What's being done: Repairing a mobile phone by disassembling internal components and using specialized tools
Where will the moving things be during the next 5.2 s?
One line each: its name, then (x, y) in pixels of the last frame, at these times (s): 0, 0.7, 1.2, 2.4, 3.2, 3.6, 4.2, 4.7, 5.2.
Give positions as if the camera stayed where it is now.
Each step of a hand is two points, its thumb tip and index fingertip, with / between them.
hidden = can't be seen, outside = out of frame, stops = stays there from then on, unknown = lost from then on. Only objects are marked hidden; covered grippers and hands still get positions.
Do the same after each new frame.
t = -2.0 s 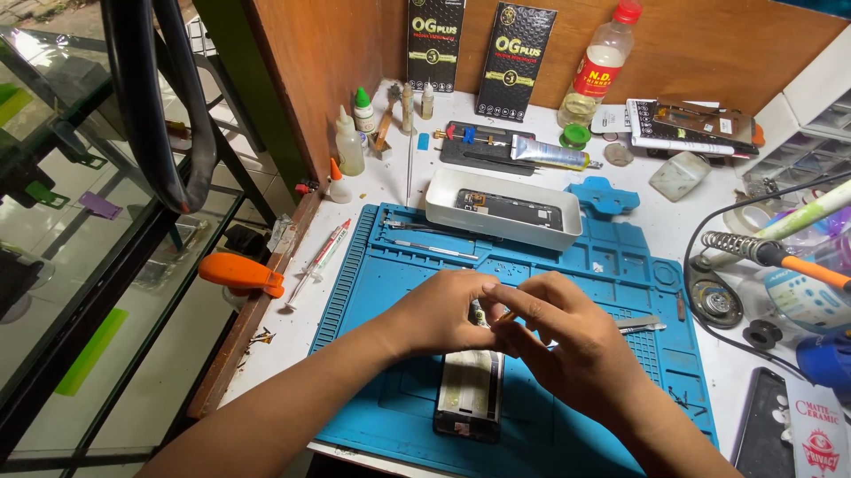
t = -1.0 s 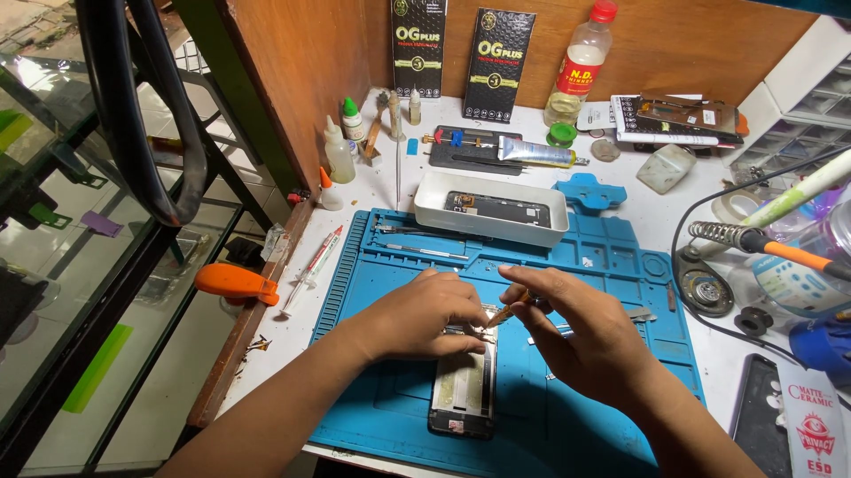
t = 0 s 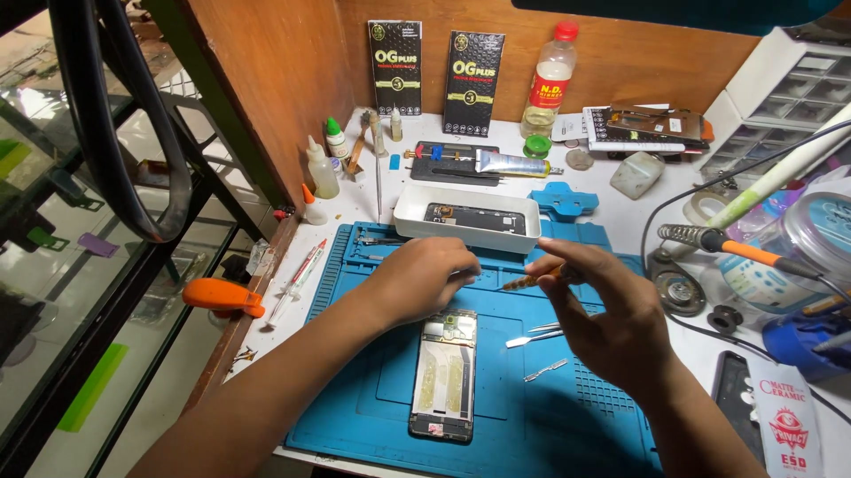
gold precision screwdriver: (535, 279) (418, 304) (412, 302) (403, 304) (408, 315) (408, 314) (429, 319) (585, 269) (647, 343)
left hand: (471, 278)/(475, 278) (418, 348)/(423, 327) (417, 349)/(423, 328) (434, 331)/(450, 315) (448, 336)/(435, 326) (444, 335)/(442, 318) (436, 349)/(437, 346) (495, 295)/(489, 296) (487, 254)/(487, 242)
right hand: (544, 284)/(544, 243) (457, 317)/(445, 281) (456, 317)/(446, 280) (436, 326)/(422, 280) (443, 329)/(428, 277) (438, 328)/(427, 292) (463, 315)/(447, 284) (622, 250)/(634, 221) (620, 282)/(586, 248)

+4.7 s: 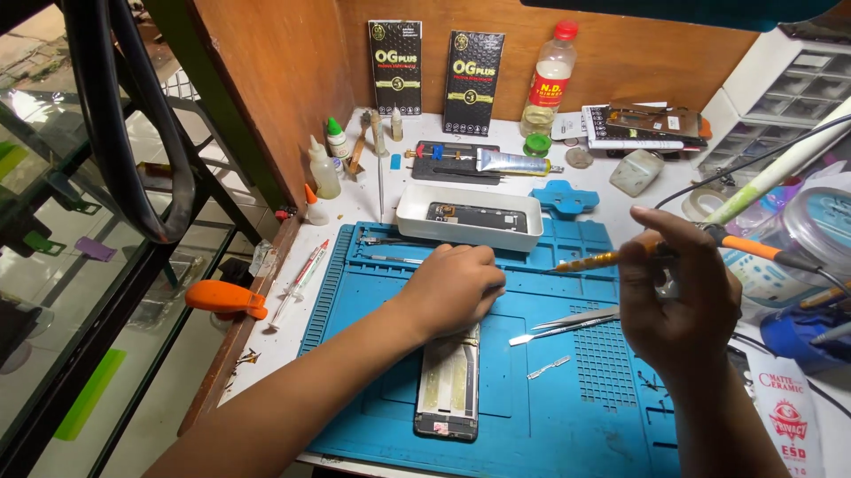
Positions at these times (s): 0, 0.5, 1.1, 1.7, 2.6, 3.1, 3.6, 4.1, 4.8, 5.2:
gold precision screwdriver: (605, 259) (644, 339) (615, 338) stops
black phone back cover: (476, 218) (476, 218) (476, 218) (471, 226) (467, 217) (467, 217) (467, 217) (467, 217) (465, 221) (457, 221)
left hand: (500, 292)/(494, 293) (493, 251)/(492, 240) (422, 244)/(426, 256) (422, 250)/(429, 247) (419, 234)/(432, 222) (454, 269)/(459, 244) (480, 324)/(494, 316) (441, 263)/(446, 257) (410, 250)/(419, 251) (409, 259)/(417, 252)
right hand: (630, 244)/(642, 216) (626, 277)/(591, 244) (552, 314)/(549, 301) (509, 243)/(496, 208) (552, 318)/(535, 312) (575, 371)/(568, 375) (503, 321)/(496, 315) (548, 363)/(541, 355) (511, 233)/(498, 222) (480, 247)/(474, 225)

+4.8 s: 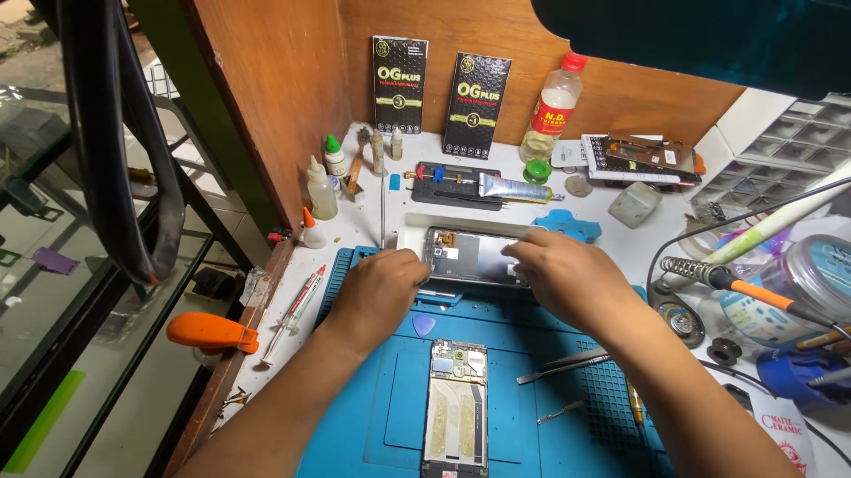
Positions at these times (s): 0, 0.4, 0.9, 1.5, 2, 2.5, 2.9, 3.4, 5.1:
white plastic tray: (469, 256) (464, 257) (469, 258) (471, 254) (472, 251) (470, 242) (435, 190) (464, 216) (594, 459)
black phone back cover: (477, 256) (469, 255) (473, 258) (476, 244) (486, 245) (470, 207) (470, 207) (470, 207) outside
left hand: (413, 280)/(422, 281) (410, 289)/(420, 282) (415, 292)/(424, 280) (416, 282)/(424, 277) (410, 284)/(419, 281) (406, 258)/(419, 260) (368, 221)/(382, 223) (396, 245)/(414, 243) outside
right hand: (522, 268)/(509, 257) (487, 280)/(482, 257) (539, 258)/(540, 251) (541, 223)/(542, 220) (553, 229)/(557, 226) (590, 206)/(576, 193) (611, 233)/(597, 215) (656, 336)/(629, 299) (596, 476)/(577, 468)

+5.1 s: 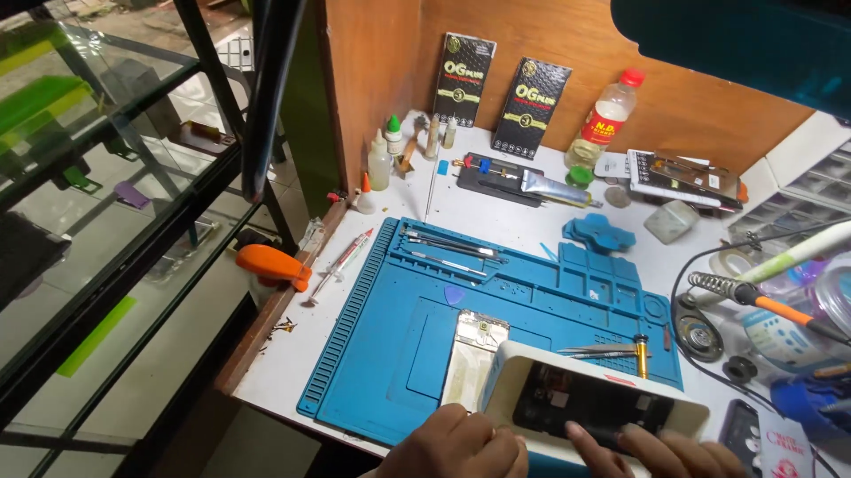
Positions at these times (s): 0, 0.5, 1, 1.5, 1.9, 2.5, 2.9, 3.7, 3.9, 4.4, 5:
white plastic tray: (594, 410) (546, 433) (552, 428) (556, 405) (528, 252) (516, 232) stops
black phone back cover: (592, 409) (580, 460) (648, 470) (664, 445) (774, 378) (694, 407) (695, 442) (633, 227) (570, 194) (494, 223) (513, 230)
black phone battery: hidden hidden (614, 445) (624, 429) (649, 328) (623, 380) (617, 422) (472, 288) (466, 317) (448, 339) (502, 390)
left hand: (529, 459)/(518, 449) outside outside/(487, 477) (506, 437)/(481, 431) (447, 249)/(464, 261) (572, 398)/(627, 312) (588, 459)/(643, 388) (452, 291)/(503, 273) (457, 348)/(484, 288) (448, 362)/(459, 320) (473, 383)/(482, 365)
right hand: (592, 436)/(576, 424) (568, 430)/(563, 425) outside/(679, 471) (774, 467)/(724, 428) outside (769, 393)/(762, 382) (749, 414)/(746, 402) (695, 204)/(693, 166) (582, 146)/(572, 141) (490, 196)/(478, 174) (517, 421)/(516, 391)

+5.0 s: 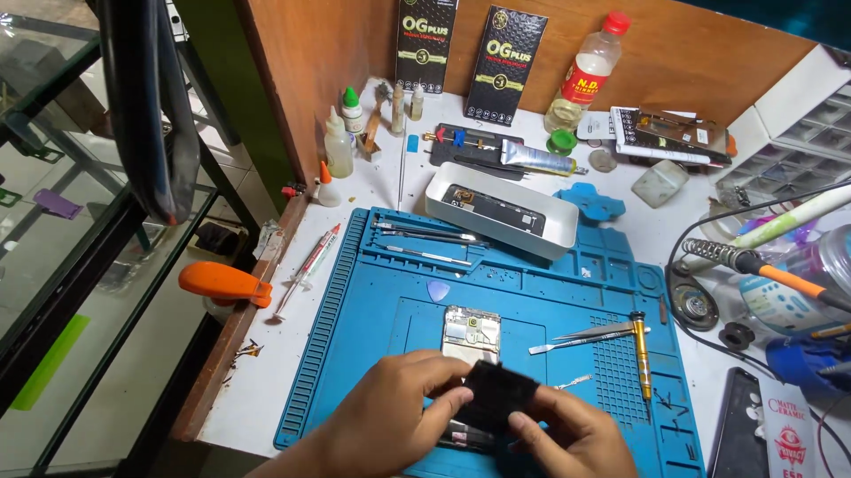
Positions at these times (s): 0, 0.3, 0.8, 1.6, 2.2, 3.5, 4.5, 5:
black phone battery: (496, 397) (482, 420) (468, 386) (465, 391) stops
left hand: (464, 400)/(472, 376) (454, 429)/(451, 392) (444, 390)/(445, 346) (444, 394)/(444, 370) (449, 396)/(452, 384) (461, 388)/(462, 353) (462, 388)/(460, 370) (442, 363)/(447, 353)
right hand: (514, 425)/(510, 391) (504, 453)/(517, 399) (497, 400)/(498, 345) (497, 396)/(490, 354) (491, 408)/(485, 372) (487, 424)/(485, 382) (487, 426)/(483, 382) (505, 407)/(483, 363)

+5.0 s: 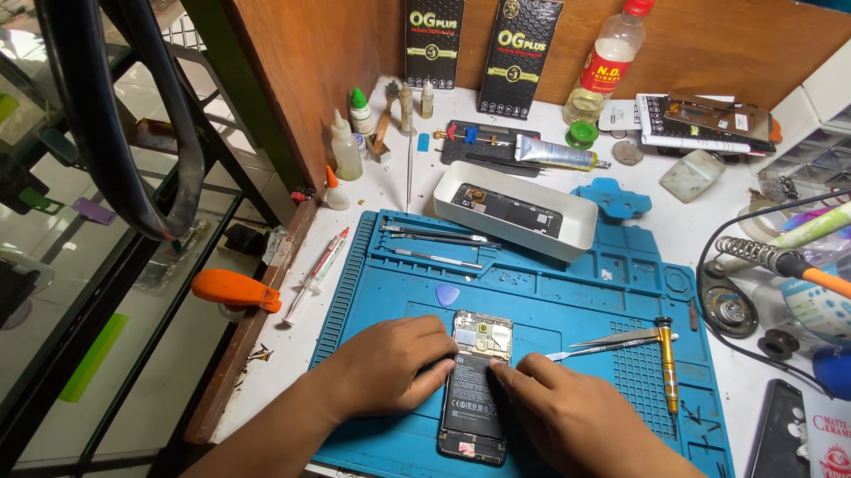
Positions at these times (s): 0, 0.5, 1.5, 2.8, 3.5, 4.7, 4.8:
small silver metal bracket: hidden hidden (583, 400) (506, 349) (504, 345) (479, 355) (478, 353)
left hand: (450, 368)/(456, 357) (442, 370)/(450, 364) (450, 379)/(465, 356) (483, 344)/(492, 341) (470, 346)/(481, 340) (452, 357)/(462, 349) (451, 356)/(460, 347)
right hand: (518, 412)/(495, 366) (499, 385)/(476, 350) (610, 416)/(604, 396) (531, 356)/(518, 347) (531, 365)/(521, 355) (512, 374)/(496, 358) (514, 374)/(495, 355)

